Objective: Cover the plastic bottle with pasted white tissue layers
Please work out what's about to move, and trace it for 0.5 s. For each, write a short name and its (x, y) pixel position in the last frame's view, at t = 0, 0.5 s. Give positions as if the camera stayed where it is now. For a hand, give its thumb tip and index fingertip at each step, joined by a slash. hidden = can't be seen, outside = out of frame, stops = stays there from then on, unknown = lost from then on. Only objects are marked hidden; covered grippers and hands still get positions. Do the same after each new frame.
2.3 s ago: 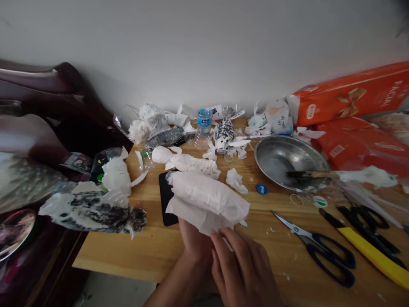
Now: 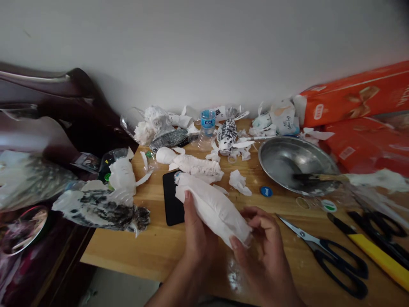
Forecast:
left hand: (188, 191)/(211, 188) (189, 192)/(225, 188)
right hand: (235, 236)/(246, 222) (239, 250)/(236, 231)

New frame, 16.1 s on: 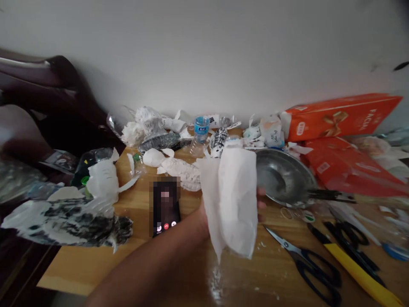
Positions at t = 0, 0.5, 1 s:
plastic bottle wrapped in white tissue: (236, 200) (233, 233) (231, 238)
paste brush with tissue-wrapped handle: (332, 196) (338, 173) (321, 183)
left hand: (237, 178)/(255, 180) (228, 208)/(245, 223) (215, 197)/(254, 225)

